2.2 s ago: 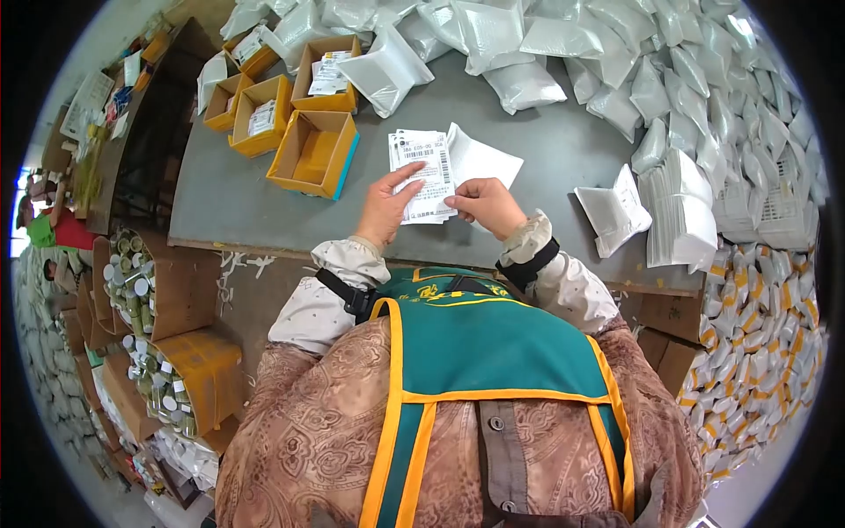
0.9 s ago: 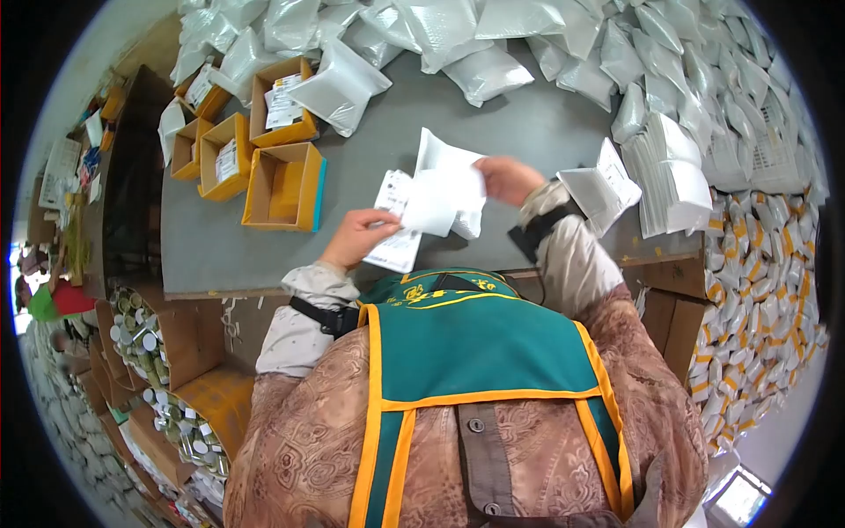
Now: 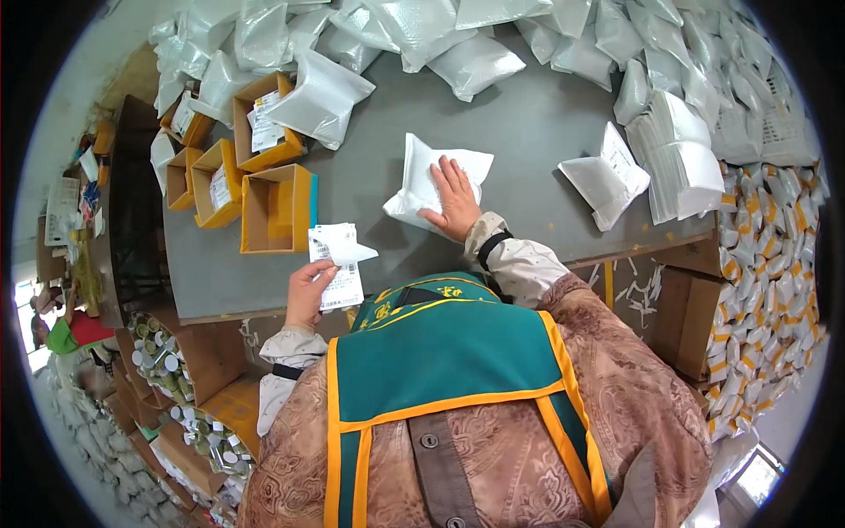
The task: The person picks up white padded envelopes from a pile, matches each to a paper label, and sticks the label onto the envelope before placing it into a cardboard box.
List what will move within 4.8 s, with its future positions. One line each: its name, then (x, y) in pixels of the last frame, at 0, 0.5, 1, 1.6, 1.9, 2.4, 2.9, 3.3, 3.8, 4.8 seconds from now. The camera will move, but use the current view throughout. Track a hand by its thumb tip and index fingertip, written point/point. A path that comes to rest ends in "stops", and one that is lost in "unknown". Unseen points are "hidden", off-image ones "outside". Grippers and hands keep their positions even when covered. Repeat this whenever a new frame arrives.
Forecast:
stack of paper shipping labels: (335, 265) (334, 256) (341, 258) (417, 237) (449, 237) (470, 234) (518, 312) (500, 315) (445, 242) (397, 194)
white padded envelope: (436, 185) (436, 185) (430, 190) (646, 190) (663, 270) outside (521, 497) hidden hidden hidden
white padded envelope: (606, 177) (606, 177) (606, 177) (606, 177) (613, 230) outside hidden hidden hidden hidden
printed shipping label: (444, 182) (430, 185) (431, 192) (636, 196) (647, 255) hidden hidden hidden hidden hidden
printed shipping label: hidden hidden hidden hidden hidden hidden hidden hidden (445, 242) (397, 194)
left hand: (334, 271)/(335, 264) (332, 261)/(333, 255) (338, 261)/(338, 254) (411, 239)/(412, 234) (443, 235)/(448, 230) (466, 226)/(471, 229) (511, 311)/(513, 308) (493, 325)/(501, 322) (431, 253)/(452, 243) (404, 208)/(403, 191)
right hand: (425, 212)/(438, 167) (467, 189)/(491, 155) (436, 221)/(435, 210) (609, 197)/(616, 195) (621, 260)/(622, 252) outside (497, 501)/(490, 502) (526, 351)/(531, 350) (472, 271)/(468, 267) (554, 15)/(554, 12)

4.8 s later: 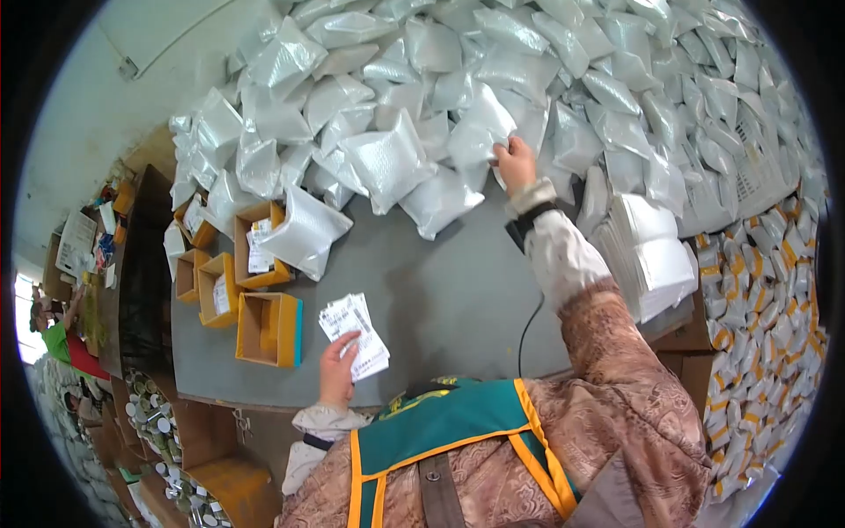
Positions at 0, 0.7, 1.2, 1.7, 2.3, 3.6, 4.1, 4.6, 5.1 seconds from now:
stack of paper shipping labels: (354, 337) (411, 334) (394, 346) (402, 349) (398, 344) (355, 379) (354, 381) (342, 370) (330, 352)
white padded envelope: (481, 132) (460, 328) (460, 328) (460, 328) (460, 328) (460, 328) (460, 328) (497, 275) (523, 255)
printed shipping label: (354, 337) (409, 350) (424, 337) (422, 330) (411, 322) (477, 295) (457, 326) (498, 276) (509, 272)
left hand: (359, 349)/(359, 334) (414, 349)/(420, 332) (401, 355)/(406, 345) (406, 353)/(411, 347) (403, 349)/(407, 343) (359, 383)/(361, 379) (356, 386)/(357, 382) (346, 375)/(347, 371) (334, 359)/(335, 353)
right hand: (499, 151)/(500, 147) (439, 358)/(443, 357) (450, 346)/(449, 344) (448, 340)/(447, 339) (439, 329)/(439, 328) (496, 313)/(496, 311) (446, 344)/(444, 311) (495, 282)/(502, 248) (429, 209)/(452, 179)

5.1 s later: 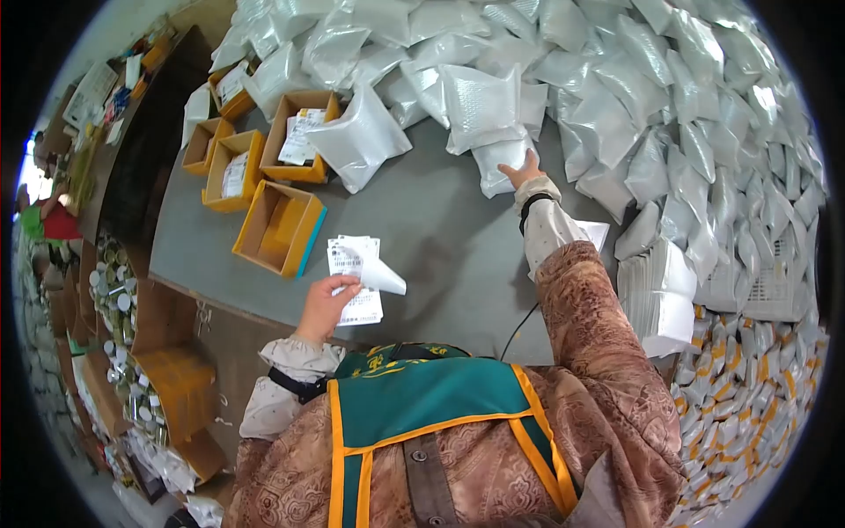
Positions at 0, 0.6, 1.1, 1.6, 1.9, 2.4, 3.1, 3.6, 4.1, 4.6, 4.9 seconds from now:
stack of paper shipping labels: (355, 280) (403, 281) (404, 283) (375, 293) (388, 318) (391, 328) (329, 380) (335, 362) (328, 348) (339, 316) (343, 322)
white padded envelope: (504, 164) (436, 332) (436, 332) (436, 332) (436, 332) (436, 332) (436, 332) (436, 332) (435, 310) (532, 278) (532, 278)
white padded envelope: (482, 107) (482, 107) (482, 107) (482, 107) (482, 107) (482, 107) (482, 107) (482, 107) (482, 107) (482, 107) (464, 143)
printed shipping label: hidden hidden (399, 302) (412, 290) (406, 293) (386, 311) (446, 298) (445, 308) (444, 301) (483, 290) (503, 284)
left hand: (358, 289)/(360, 283) (405, 291)/(410, 286) (401, 294)/(414, 287) (379, 299)/(387, 288) (388, 321)/(393, 314) (392, 333)/(395, 326) (328, 386)/(328, 378) (333, 366)/(333, 359) (327, 352)/(326, 344) (338, 325)/(338, 318) (343, 331)/(342, 323)
right hand: (501, 168)/(531, 150) (444, 287)/(450, 276) (454, 328)/(457, 325) (426, 304)/(424, 308) (426, 304)/(423, 305) (400, 339)/(399, 321) (477, 307)/(470, 302) (443, 319)/(428, 308) (427, 318)/(422, 286) (510, 204)/(525, 179) (483, 135)/(494, 115)

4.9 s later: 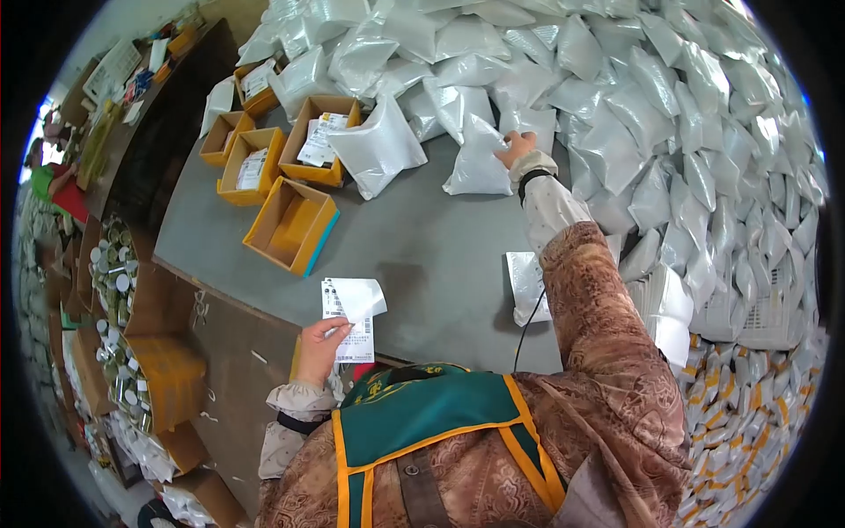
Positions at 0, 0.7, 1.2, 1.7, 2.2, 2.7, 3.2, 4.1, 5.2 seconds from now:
stack of paper shipping labels: (349, 321) (398, 297) (384, 297) (389, 301) (382, 318) (382, 317) (386, 319) (334, 345) (380, 302)
white padded envelope: (479, 160) (432, 310) (432, 310) (432, 310) (432, 310) (432, 310) (432, 310) (432, 310) (463, 298)
printed shipping label: (510, 281) (555, 271) stops
printed shipping label: hidden hidden (391, 289) (402, 289) (421, 272) (414, 270) (399, 279) (441, 283) (463, 288)
left hand: (348, 330)/(347, 322) (396, 308)/(399, 301) (379, 307)/(389, 300) (380, 308)/(389, 295) (383, 320)/(389, 314) (383, 320)/(388, 314) (387, 321)/(392, 316) (329, 352)/(331, 346) (375, 306)/(378, 300)
right hand: (497, 154)/(509, 136) (438, 305)/(439, 306) (501, 384)/(510, 382) (409, 326)/(411, 328) (421, 311)/(419, 314) (418, 311)/(418, 312) (397, 324)/(400, 318) (441, 316)/(441, 300) (459, 304)/(491, 268)

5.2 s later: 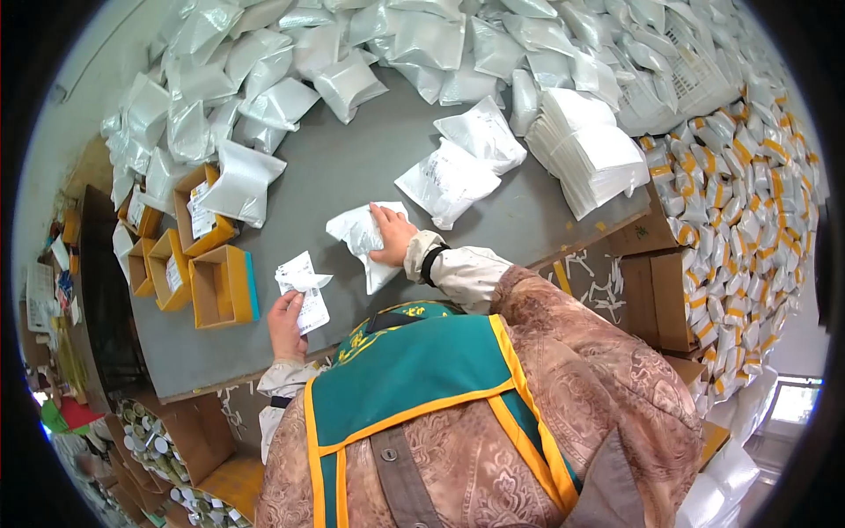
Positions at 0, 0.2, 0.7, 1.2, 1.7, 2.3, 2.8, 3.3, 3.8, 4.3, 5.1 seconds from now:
stack of paper shipping labels: (302, 292) (310, 276) (354, 219) (367, 193) (350, 221) (211, 391) (204, 408) (231, 393) (240, 329) (253, 304) (253, 305)
white padded envelope: (368, 240) (391, 188) (542, 131) (522, 128) (483, 186) stops
white padded envelope: (242, 182) (242, 182) (242, 182) (242, 182) (242, 182) (242, 182) (242, 182) (229, 193) (277, 239) stops
empty yellow cardboard box with blue edge: (223, 286) (223, 286) (223, 286) (223, 286) (223, 286) (223, 286) (212, 324) stops
printed shipping label: (376, 235) hidden hidden hidden (494, 183) stops
printed shipping label: hidden hidden hidden hidden hidden (211, 391) (204, 408) (231, 393) (240, 329) (252, 299) (247, 263)
left hand: (299, 297)/(300, 291) (305, 282)/(307, 276) (349, 221)/(350, 216) (362, 191)/(361, 189) (353, 228)/(352, 223) (219, 398)/(218, 392) (210, 418)/(208, 410) (240, 405)/(237, 395) (247, 342)/(244, 329) (257, 315)/(251, 297) (254, 308)/(257, 301)
right hand: (373, 249)/(377, 201) (403, 204)/(416, 152) (554, 130)/(546, 121) (532, 128)/(532, 100) (389, 205)/(386, 181) (257, 358)/(256, 336) (223, 360)/(219, 341) (216, 188)/(214, 178) (301, 294)/(302, 289) (276, 311)/(286, 313) (271, 279)/(275, 280)

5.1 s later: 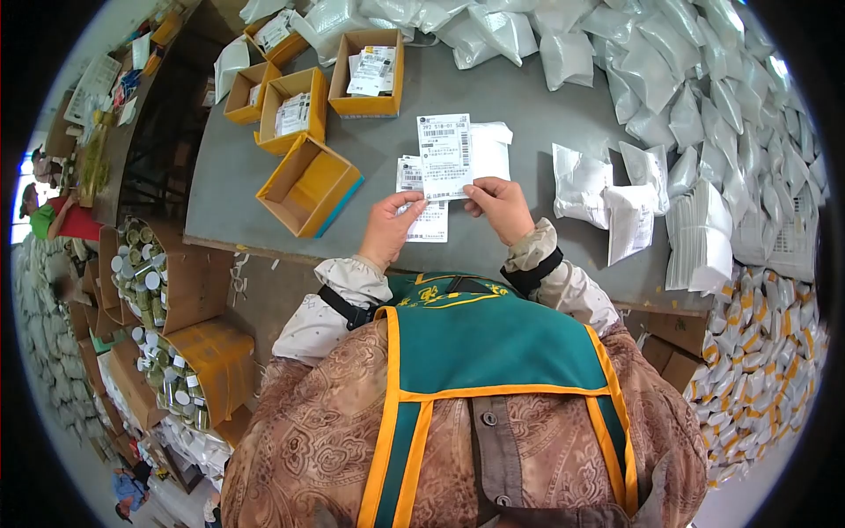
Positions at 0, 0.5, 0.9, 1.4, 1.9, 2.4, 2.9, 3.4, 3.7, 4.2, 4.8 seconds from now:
stack of paper shipping labels: (421, 201) (428, 195) (434, 195) (439, 192) (428, 211) (384, 245) (366, 263) (352, 278) (348, 277) (375, 241) (404, 239)
white padded envelope: (483, 156) (483, 156) (483, 156) (483, 156) (483, 156) (483, 156) (483, 156) (456, 156) (469, 171) (525, 196) (566, 179)
printed shipping label: (445, 157) (448, 153) (452, 157) (442, 164) (483, 183) (497, 142) (482, 141) (471, 143) hidden hidden hidden
left hand: (424, 205)/(427, 200) (430, 200)/(432, 194) (435, 197)/(438, 194) (440, 193)/(445, 192) (427, 215)/(429, 213) (383, 251)/(383, 245) (366, 268)/(367, 262) (351, 283)/(352, 276) (347, 282)/(348, 275) (371, 245)/(373, 239) (402, 244)/(401, 236)
right hand: (468, 189)/(464, 191) (469, 183)/(468, 184) (457, 196)/(457, 183) (455, 197)/(453, 187) (504, 164)/(495, 167) (495, 170)/(496, 162) (459, 154)/(469, 121) (448, 164)/(455, 120) (451, 178)/(465, 134) (514, 200)/(526, 161) (567, 174)/(595, 149)

